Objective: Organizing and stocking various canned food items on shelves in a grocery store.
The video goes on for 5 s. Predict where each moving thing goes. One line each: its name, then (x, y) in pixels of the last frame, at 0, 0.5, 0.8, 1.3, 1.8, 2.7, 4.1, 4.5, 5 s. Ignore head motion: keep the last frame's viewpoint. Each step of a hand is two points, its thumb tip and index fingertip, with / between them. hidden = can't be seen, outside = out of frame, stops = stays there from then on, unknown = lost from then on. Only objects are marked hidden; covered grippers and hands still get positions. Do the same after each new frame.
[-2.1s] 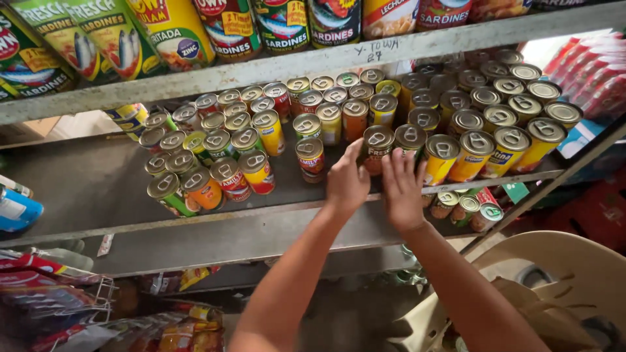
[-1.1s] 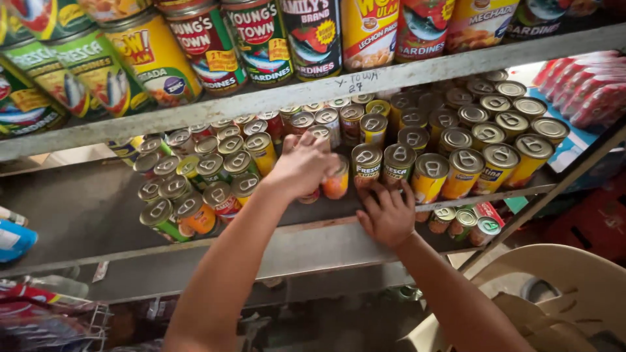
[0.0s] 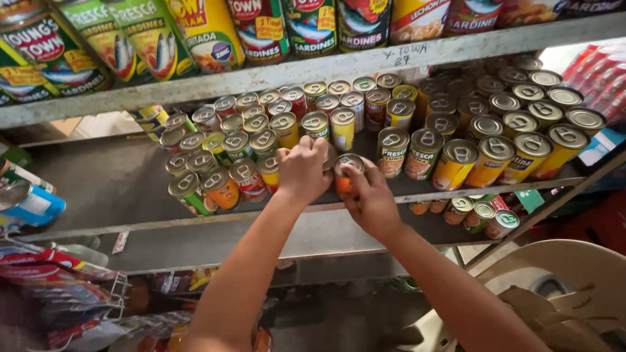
orange Wow Ulam can: (347, 174) (342, 166) (326, 173) (330, 181) stops
red Uni-Pak squid can: hidden hidden hidden hidden hidden (354, 146) (403, 183) (417, 234) (521, 224)
red Uni-Pak squid can: hidden hidden hidden hidden hidden hidden (336, 176) (385, 240) (449, 280)
red Family's sardines can: (328, 161) (313, 167) (304, 174) stops
left hand: (325, 169)/(320, 146) (319, 172)/(306, 147) (331, 129)/(325, 114) (322, 131)/(311, 117) (321, 123)/(321, 114) (312, 105)/(308, 97) (321, 165)/(316, 156) (379, 232)/(362, 212) (477, 297)/(432, 245)
right hand: (348, 196)/(345, 165) (342, 190)/(341, 158) (324, 197)/(325, 158) (349, 165)/(346, 148) (338, 165)/(331, 152) (342, 162)/(371, 122) (393, 194)/(394, 171) (412, 238)/(405, 222) (493, 244)/(506, 210)

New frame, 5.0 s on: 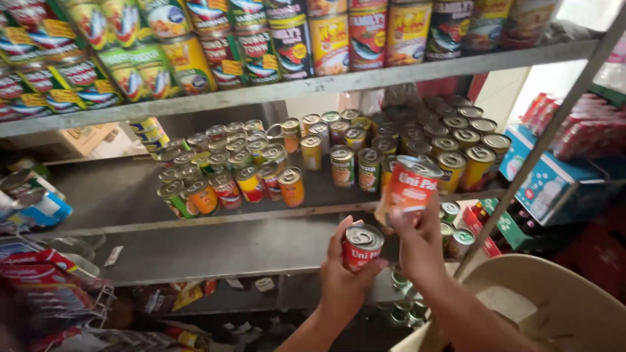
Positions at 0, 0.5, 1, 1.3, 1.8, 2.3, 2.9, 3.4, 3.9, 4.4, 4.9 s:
orange Wow Ulam can: (291, 187) (291, 187) (291, 187) (291, 187) (291, 187) (291, 187) (291, 187) (291, 187) (291, 187) (291, 187) (276, 191)
red Uni-Pak squid can: (409, 191) (404, 194) (524, 26) outside outside outside outside outside outside stops
red Uni-Pak squid can: (361, 248) (378, 240) (459, 98) outside outside (502, 9) outside outside (499, 15) stops
left hand: (382, 260)/(347, 218) (414, 241)/(378, 201) (503, 102)/(493, 37) outside outside (545, 5)/outside (535, 2)/outside (525, 10)/outside (511, 64)/(528, 40) (293, 183)/(283, 171) (284, 200)/(269, 179)
right hand: (394, 214)/(410, 187) (398, 238)/(406, 198) (504, 89)/(522, 46) outside outside outside outside outside (557, 27)/(562, 14) (356, 197)/(351, 182) (296, 224)/(296, 190)

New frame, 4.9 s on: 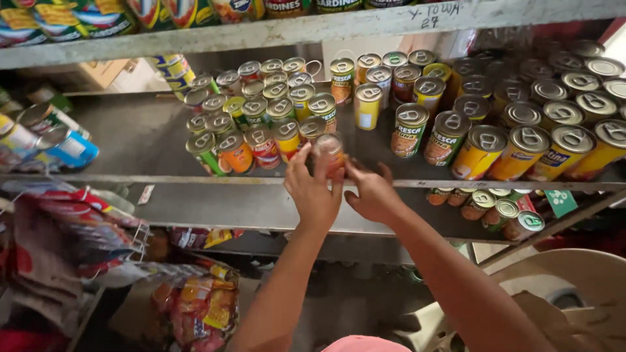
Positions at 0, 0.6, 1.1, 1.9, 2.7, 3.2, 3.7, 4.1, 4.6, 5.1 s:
orange Wow Ulam can: (330, 156) (309, 136) (319, 141) stops
green Fresca tuna can: (408, 130) (408, 130) (418, 131) (422, 136) stops
green Fresca tuna can: (445, 138) (455, 131) (458, 126) (456, 136) stops
yellow-lidded green Mega can: (436, 74) (436, 74) (436, 74) hidden hidden (426, 41) (410, 42) (385, 145) (362, 157) (372, 157)
blue and white can: hidden hidden hidden hidden hidden hidden (380, 42) (353, 131) (341, 141) (342, 140)
small yellow can with white patch: (368, 107) (368, 107) (368, 107) (368, 107) (368, 107) (368, 107) (368, 107) (368, 107) (368, 107) (370, 124)
yellow can with dark logo: (427, 95) (427, 95) (427, 95) (427, 95) (427, 95) (427, 95) (427, 95) (427, 95) (427, 95) (405, 105)
left hand: (340, 170)/(325, 144) (335, 151)/(333, 126) (409, 138)/(413, 110) (421, 63)/(437, 47) (418, 53)/(418, 46) (375, 50)/(371, 50) (372, 25)/(367, 0) (336, 115)/(330, 119) (342, 121)/(335, 116) (386, 131)/(392, 95)
right hand: (347, 195)/(350, 154) (436, 153)/(447, 122) (439, 146)/(447, 112) (420, 70)/(410, 60) (443, 66)/(443, 59) (428, 51)/(435, 30) (418, 50)/(434, 18) (381, 152)/(391, 112) (374, 156)/(372, 114) (405, 110)/(399, 59)

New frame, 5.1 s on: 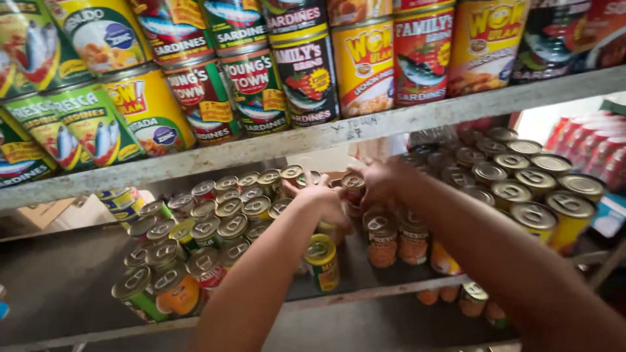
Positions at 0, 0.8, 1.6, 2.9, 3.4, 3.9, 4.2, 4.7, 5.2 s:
small yellow can with white patch: (331, 227) hidden hidden hidden (284, 230) (284, 230) hidden hidden hidden
yellow can with dark logo: (358, 201) (333, 220) (369, 173) (415, 205) stops
left hand: (346, 233)/(345, 196) (301, 232)/(288, 199) (349, 221)/(335, 203) (382, 229)/(373, 212) (298, 323)/(270, 294) (301, 302)/(289, 280) (302, 310)/(290, 290) (328, 312)/(324, 307) (395, 332)/(379, 304)
right hand: (362, 208)/(345, 163) (308, 218)/(303, 185) (360, 172)/(355, 171) (429, 266)/(418, 239) (334, 333)/(330, 298) (337, 334)/(344, 291) (334, 333)/(334, 293) (351, 335)/(345, 297) (349, 323)/(344, 298)

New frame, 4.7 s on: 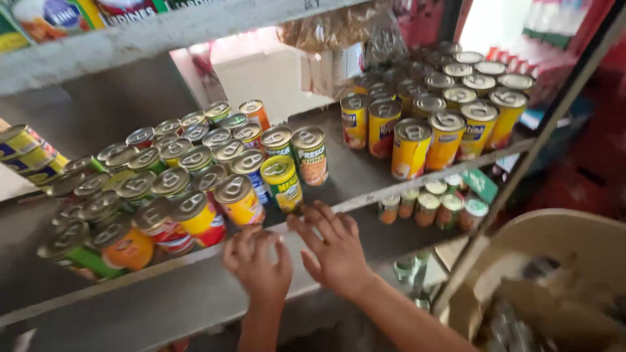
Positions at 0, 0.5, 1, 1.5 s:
left hand: (279, 239)/(274, 235) (345, 246)/(328, 225) (341, 212)/(330, 194) (336, 204)/(327, 200)
right hand: (304, 251)/(292, 217) (302, 245)/(293, 223) (326, 239)/(317, 237) (341, 232)/(347, 213)

